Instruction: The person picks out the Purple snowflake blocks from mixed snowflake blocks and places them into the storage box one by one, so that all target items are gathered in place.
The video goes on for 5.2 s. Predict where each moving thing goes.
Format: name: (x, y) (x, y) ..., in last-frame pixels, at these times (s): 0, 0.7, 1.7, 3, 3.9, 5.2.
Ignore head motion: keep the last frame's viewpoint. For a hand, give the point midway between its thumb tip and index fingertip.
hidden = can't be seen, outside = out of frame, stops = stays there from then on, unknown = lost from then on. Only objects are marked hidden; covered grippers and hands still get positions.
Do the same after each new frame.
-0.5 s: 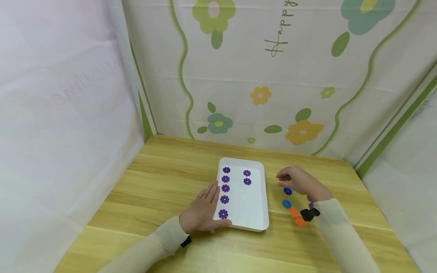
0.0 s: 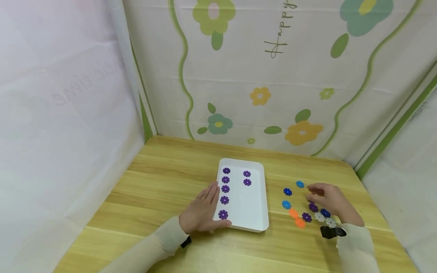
purple snowflake block: (310, 199) (310, 199) (270, 186) (248, 191) stops
purple snowflake block: (313, 207) (313, 207) (313, 207) (313, 207) (313, 207) (300, 202)
right hand: (308, 195) (312, 201) (273, 186) (255, 187) (312, 205) (303, 204)

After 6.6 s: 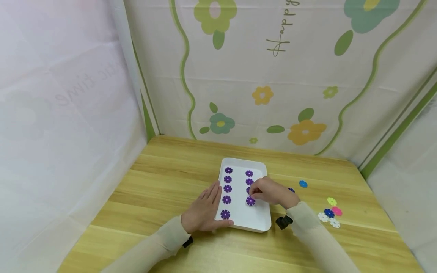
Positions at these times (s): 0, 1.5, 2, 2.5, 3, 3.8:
purple snowflake block: (310, 218) (310, 218) (310, 217) (310, 216) (305, 212) (256, 206)
right hand: (252, 199) (307, 214) (313, 222) (312, 221) (307, 212) (258, 205)

